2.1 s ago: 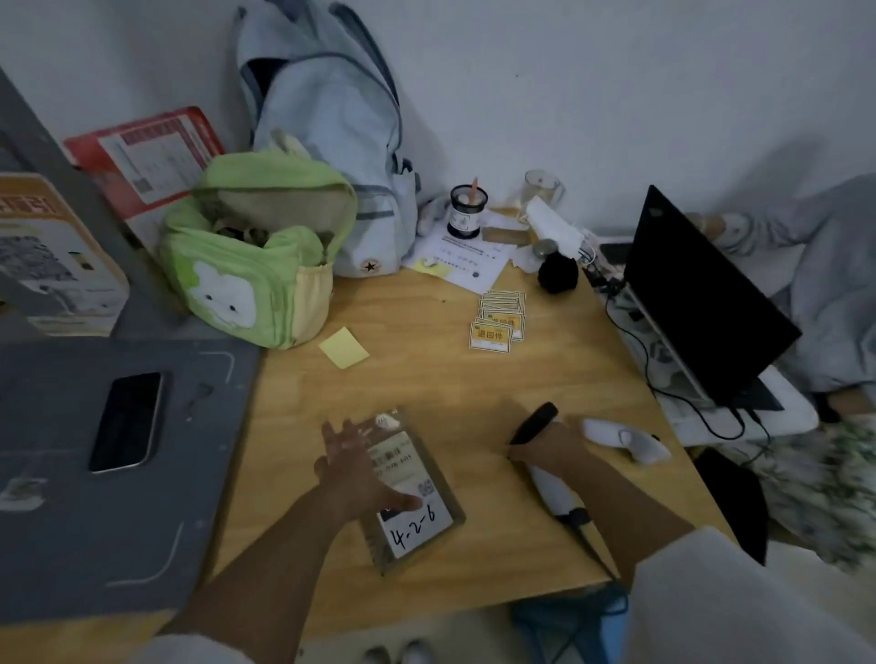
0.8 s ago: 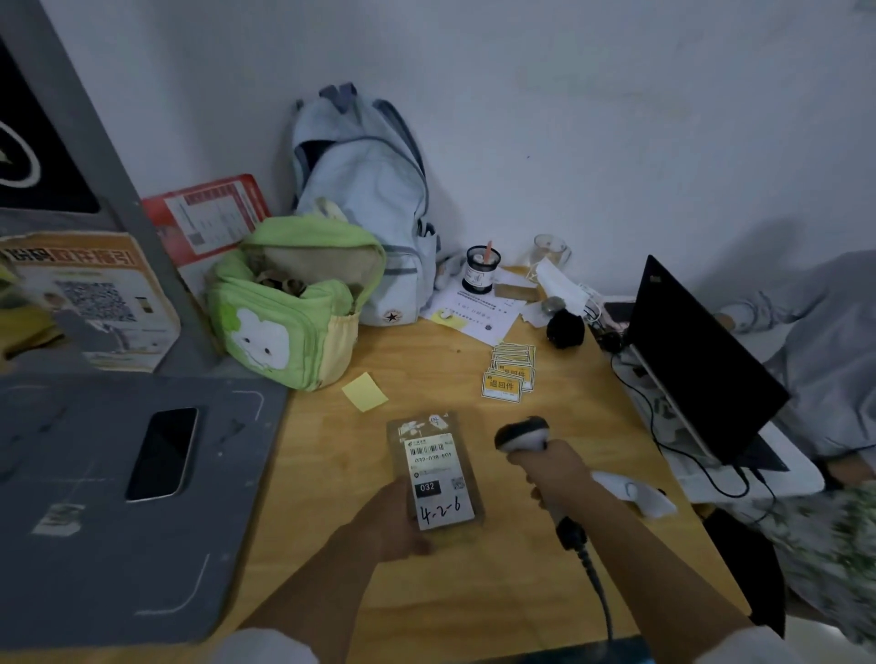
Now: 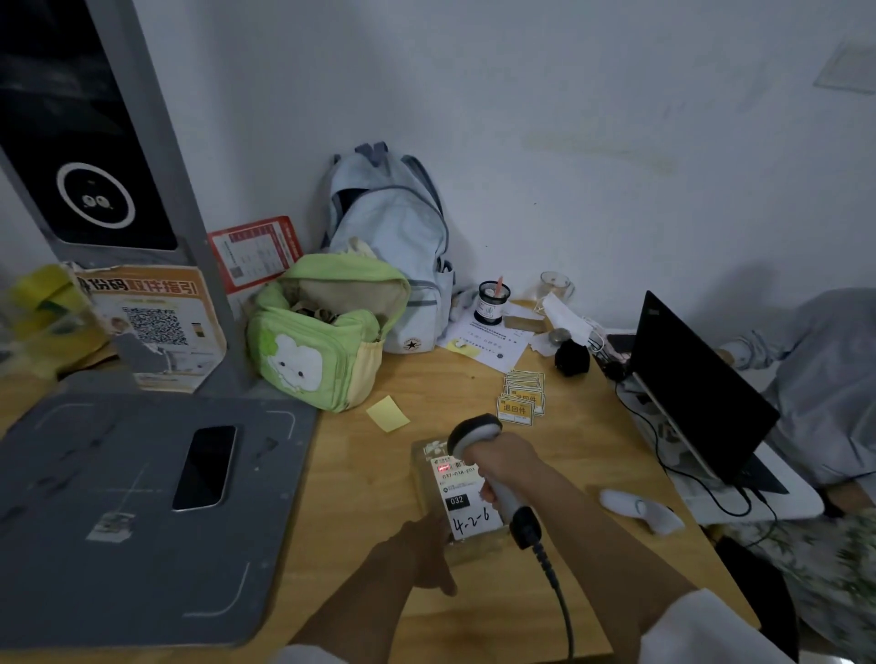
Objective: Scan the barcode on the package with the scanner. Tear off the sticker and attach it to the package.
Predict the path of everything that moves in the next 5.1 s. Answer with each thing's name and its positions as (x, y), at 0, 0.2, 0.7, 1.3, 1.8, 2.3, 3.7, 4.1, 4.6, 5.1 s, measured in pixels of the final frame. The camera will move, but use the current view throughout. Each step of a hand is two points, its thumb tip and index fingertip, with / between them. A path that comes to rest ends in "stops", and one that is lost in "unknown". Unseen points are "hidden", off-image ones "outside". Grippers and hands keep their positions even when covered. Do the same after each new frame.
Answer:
corded gray and black barcode scanner: (494, 475) (490, 477) (496, 477) (521, 464) (575, 504) (584, 554) (559, 538) stops
left hand: (461, 592)/(453, 516) (459, 597)/(455, 519) (450, 583)/(453, 514) (450, 572)/(449, 512) (453, 519)/(454, 515) (448, 518)/(443, 504) (429, 508)/(422, 500) (417, 476)/(411, 472) (426, 437)/(423, 436) (430, 440)/(418, 429)
right hand: (476, 456)/(478, 467) (467, 459)/(473, 469) (473, 459)/(477, 466) (501, 453)/(502, 466) (550, 513)/(571, 497) (565, 557)/(581, 544) (542, 436)/(540, 441) (512, 423)/(512, 426) (506, 406)/(505, 395) (508, 402)/(501, 402)

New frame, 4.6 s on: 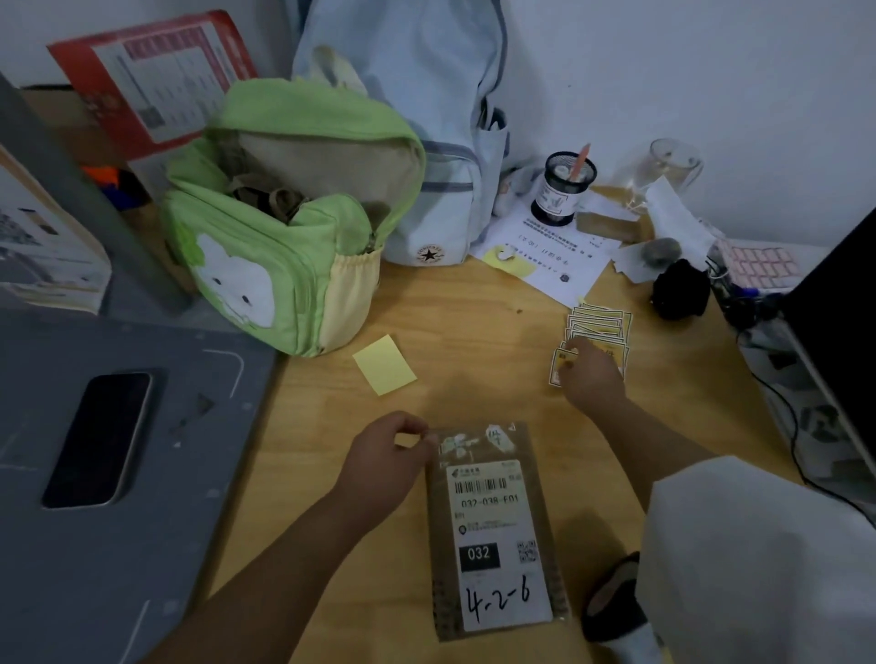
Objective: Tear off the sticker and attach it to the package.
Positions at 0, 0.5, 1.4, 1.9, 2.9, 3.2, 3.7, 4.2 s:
orange and white return sticker: (571, 368) (568, 378) (567, 365) (622, 394) (592, 613) (575, 598) (526, 592) (511, 537)
left hand: (431, 430)/(428, 423) (437, 436)/(421, 408) (485, 367)/(463, 320) (551, 317)/(550, 287) (627, 512)/(632, 538) (564, 510)/(590, 538) (484, 460)/(508, 518) (368, 441)/(363, 506)
right hand: (567, 366)/(565, 346) (571, 364)/(561, 364) (546, 307)/(553, 316) (595, 287)/(574, 272) (599, 406)/(594, 544) (583, 474)/(549, 525) (520, 461)/(502, 552) (551, 499)/(555, 582)

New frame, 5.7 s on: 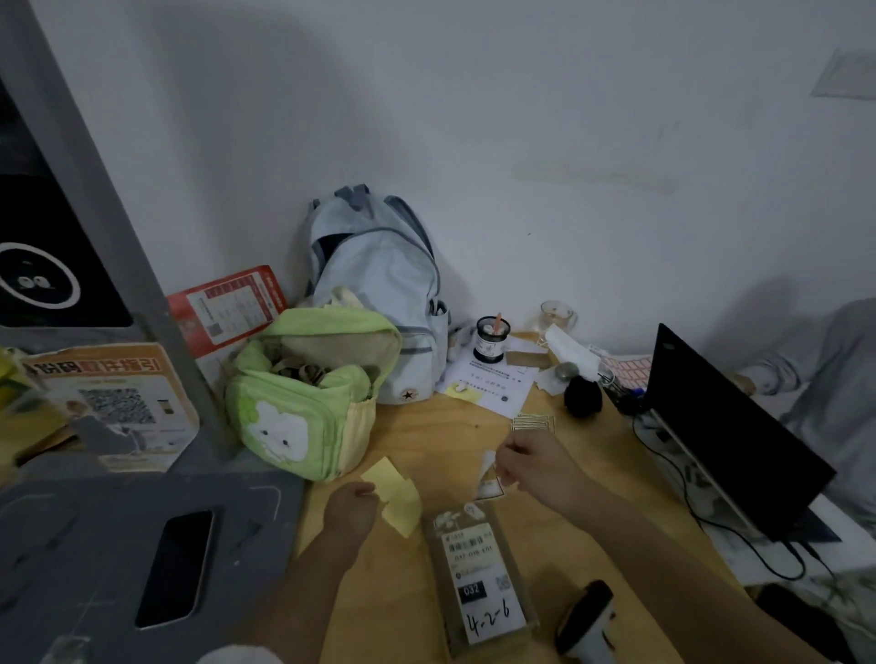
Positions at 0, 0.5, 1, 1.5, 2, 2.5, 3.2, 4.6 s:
orange and white return sticker: (490, 475) (475, 503) (459, 481) (464, 481) (464, 487) (463, 502) (464, 518) (468, 518)
yellow sticker backing paper: (385, 479) (406, 511) stops
left hand: (374, 500)/(378, 494) (472, 494)/(471, 472) (432, 469)/(431, 467) (440, 487)/(441, 470) (435, 499)/(433, 491) (440, 514)/(445, 505) (446, 525)/(441, 502) (443, 522)/(447, 501)
right hand: (501, 456)/(498, 472) (467, 461)/(474, 482) (496, 484)/(488, 478) (485, 481)/(481, 478) (487, 480)/(486, 478) (484, 491)/(479, 496) (481, 513)/(482, 521) (483, 513)/(499, 518)

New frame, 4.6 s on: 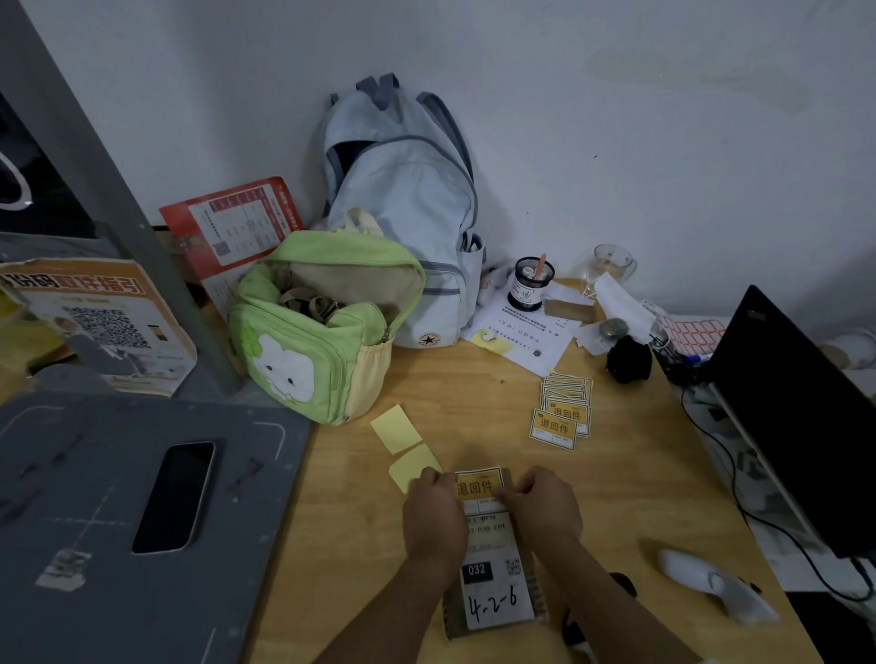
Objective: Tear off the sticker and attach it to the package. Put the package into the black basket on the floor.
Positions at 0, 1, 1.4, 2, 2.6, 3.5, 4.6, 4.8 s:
cardboard package with white label: (490, 556) (486, 554) (490, 554) (496, 497) (655, 424) hidden hidden hidden
orange and white return sticker: (480, 489) (474, 492) (479, 494) (494, 440) (665, 331) hidden hidden hidden
left hand: (452, 491)/(458, 467) (443, 491)/(429, 489) (434, 505)/(438, 512) (446, 453)/(456, 462) (594, 336)/(625, 368) unknown
right hand: (498, 485)/(516, 494) (503, 494)/(534, 478) (517, 491)/(508, 530) (525, 458)/(507, 471) (712, 382)/(659, 382) unknown

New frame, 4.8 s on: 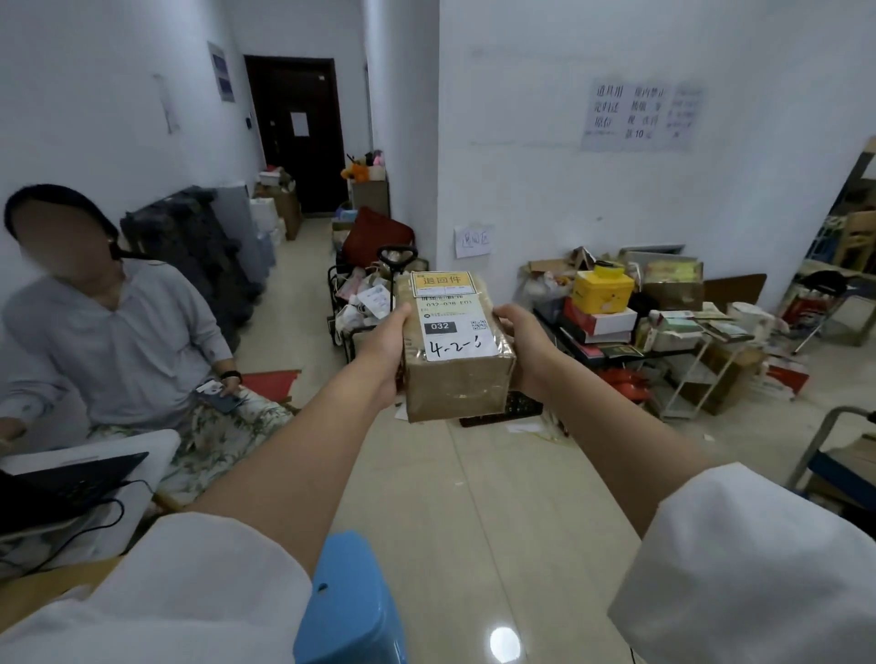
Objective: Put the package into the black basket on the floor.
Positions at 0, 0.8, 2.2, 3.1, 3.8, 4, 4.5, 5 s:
cardboard package with white label: (453, 342) (574, 267) (514, 215) (498, 232) (478, 260) (478, 277) (477, 314) (479, 348)
orange and white return sticker: (442, 283) (574, 224) (512, 193) (494, 218) (475, 249) (475, 267) (474, 305) (475, 340)
left hand: (411, 306)/(439, 323) (550, 237)/(567, 248) (501, 200)/(507, 203) (486, 222)/(489, 224) (469, 252)/(473, 254) (469, 271)/(474, 272) (468, 307)/(471, 309) (471, 345)/(475, 344)
right hand: (493, 312)/(472, 329) (600, 243)/(578, 256) (525, 205)/(515, 213) (504, 227)/(503, 232) (485, 256)/(483, 263) (485, 275)/(482, 279) (484, 311)/(481, 315) (485, 346)/(482, 348)

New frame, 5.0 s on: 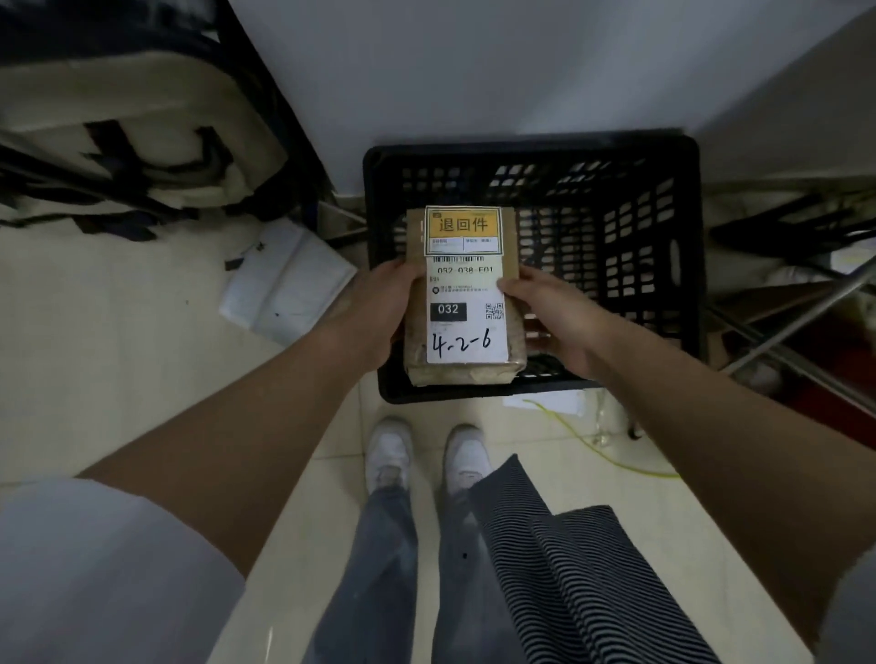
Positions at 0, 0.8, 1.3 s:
cardboard package with white label: (464, 294) (451, 311) (455, 304)
orange and white return sticker: (463, 230) (450, 274) (468, 276)
left hand: (429, 268)/(449, 270) (436, 313)/(437, 299) (447, 315)/(451, 310)
right hand: (500, 283)/(485, 277) (467, 314)/(471, 311) (467, 315)/(460, 312)

